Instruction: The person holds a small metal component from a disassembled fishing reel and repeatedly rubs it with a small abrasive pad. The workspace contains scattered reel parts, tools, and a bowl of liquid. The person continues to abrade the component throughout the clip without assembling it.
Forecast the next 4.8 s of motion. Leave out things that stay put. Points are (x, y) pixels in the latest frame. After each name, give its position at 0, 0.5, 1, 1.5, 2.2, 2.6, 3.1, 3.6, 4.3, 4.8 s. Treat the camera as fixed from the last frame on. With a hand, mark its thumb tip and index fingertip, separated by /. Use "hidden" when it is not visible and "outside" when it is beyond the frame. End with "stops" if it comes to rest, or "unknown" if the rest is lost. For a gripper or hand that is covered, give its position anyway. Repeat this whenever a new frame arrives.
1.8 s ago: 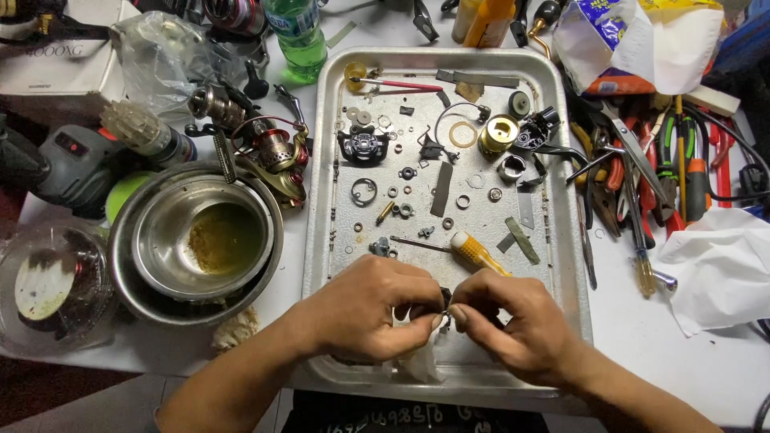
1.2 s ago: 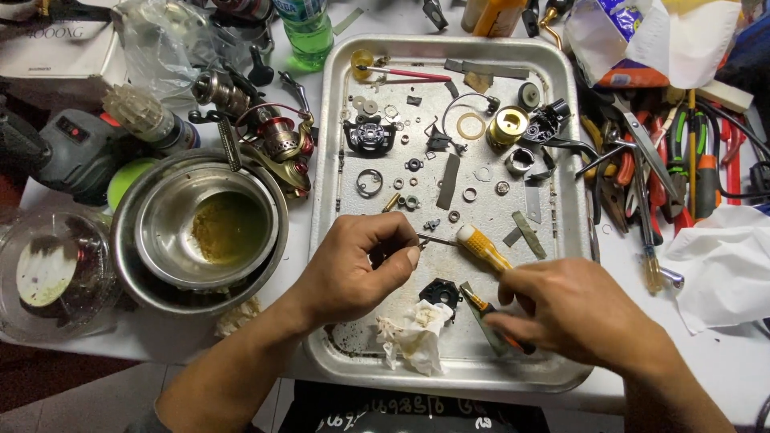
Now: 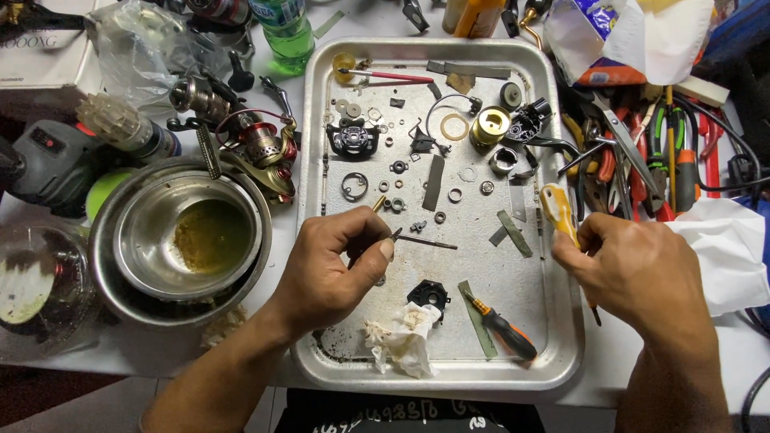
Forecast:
small metal reel component: (396, 235) (380, 222) (368, 218) (367, 215) (356, 208) (352, 207) (375, 218) (386, 230) (428, 261) (437, 272)
yellow-handled screwdriver: (570, 241) (549, 260) (544, 257) (530, 234) stops
crumpled stained tissue: (402, 339) (402, 339) (402, 339) (391, 341) (447, 217) (353, 317) stops
dark gray sandpaper strip: (433, 183) (433, 183) (433, 183) (433, 183) (433, 183) (433, 183) (433, 183) (438, 213) (447, 264) (445, 263)
left hand: (391, 247)/(384, 259) (376, 234)/(370, 250) (366, 228)/(363, 243) (365, 225)/(359, 242) (354, 218)/(349, 233) (350, 219)/(345, 238) (373, 231)/(369, 244) (383, 237)/(382, 254) (422, 273)/(415, 284) (432, 284)/(432, 292)
right hand: (557, 239)/(586, 257) (534, 261)/(570, 266) (526, 260)/(569, 268) (419, 351)/(422, 346) (483, 290)/(473, 240) (428, 363)/(394, 343) (479, 237)/(467, 218) (448, 187)/(430, 190) (463, 271)/(460, 246) (445, 272)/(458, 277)

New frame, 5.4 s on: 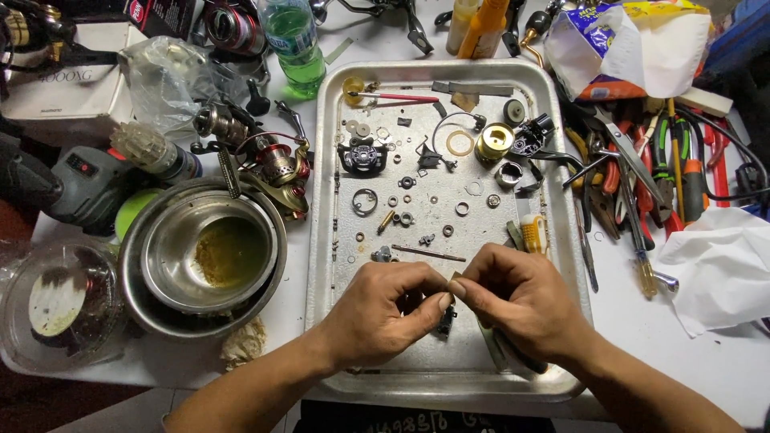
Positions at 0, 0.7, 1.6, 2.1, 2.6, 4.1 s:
small metal reel component: (450, 292) (450, 300) (454, 311) (453, 320) (453, 319) (453, 308)
dark gray sandpaper strip: (456, 280) (454, 285) (460, 311) (456, 323) (457, 323) (458, 313)
left hand: (449, 302)/(454, 300) (455, 309)/(456, 316) (451, 314)/(450, 328) (449, 321)/(442, 337) (450, 318)/(443, 335) (449, 307)/(444, 323)
right hand: (452, 289)/(466, 299) (453, 293)/(459, 302) (459, 307)/(470, 319) (459, 329)/(471, 337) (454, 326)/(473, 334) (464, 312)/(470, 325)

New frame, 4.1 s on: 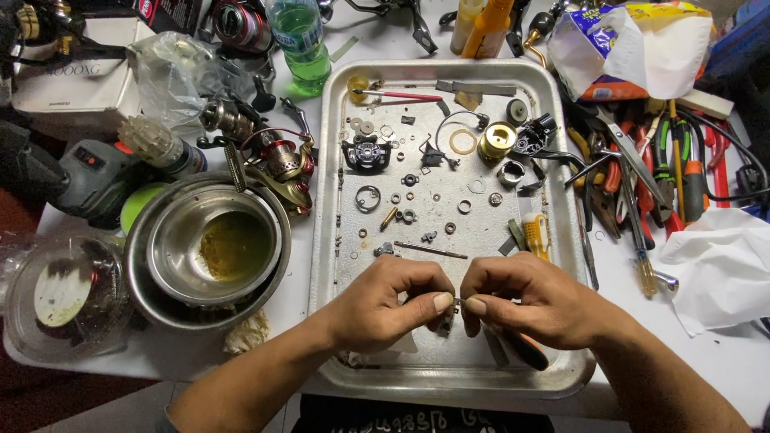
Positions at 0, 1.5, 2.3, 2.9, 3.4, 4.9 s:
small metal reel component: (456, 301) (452, 281) (458, 293) (464, 296) (451, 268) (454, 285)
dark gray sandpaper strip: (462, 303) (458, 272) (457, 261) (458, 258) (471, 251) (459, 280)
left hand: (452, 300)/(447, 315) (456, 290)/(461, 297) (456, 298)/(457, 313) (464, 305)/(464, 318) (448, 281)/(447, 290) (453, 290)/(450, 308)
right hand: (466, 305)/(472, 318) (455, 280)/(463, 288) (454, 273)/(470, 290) (454, 268)/(469, 292) (476, 263)/(475, 291) (460, 279)/(465, 290)

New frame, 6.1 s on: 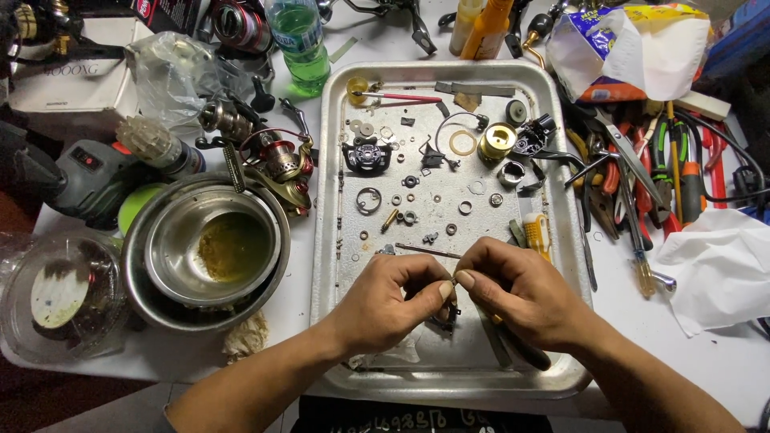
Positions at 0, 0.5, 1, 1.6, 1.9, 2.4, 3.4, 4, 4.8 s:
right hand: (459, 278)/(464, 286) (457, 286)/(466, 294) (460, 285)/(462, 291) (458, 284)/(458, 288) (458, 281)/(458, 288) (459, 284)/(460, 293) (459, 291)/(461, 301) (457, 297)/(467, 303) (458, 296)/(469, 299)

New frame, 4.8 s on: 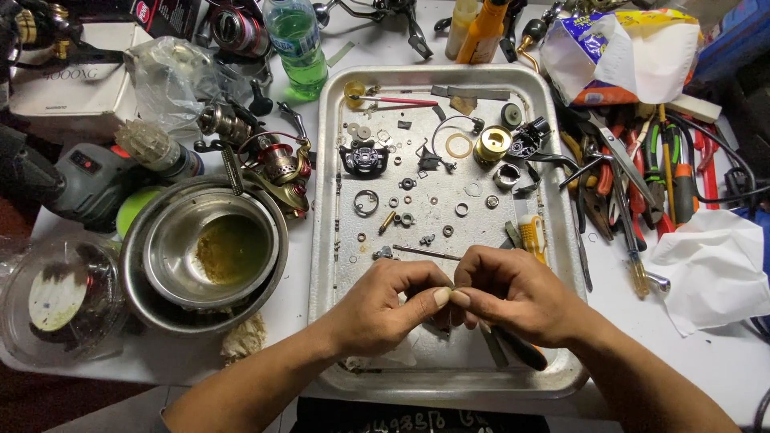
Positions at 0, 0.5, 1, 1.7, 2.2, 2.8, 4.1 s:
dark gray sandpaper strip: (455, 292) (456, 290) (456, 272) (451, 281) (456, 283) (455, 277) (456, 275)
right hand: (455, 297)/(466, 299) (454, 294)/(467, 302) (462, 270)/(451, 293) (452, 284)/(461, 294) (455, 284)/(463, 301) (456, 281)/(473, 294) (458, 280)/(471, 291)

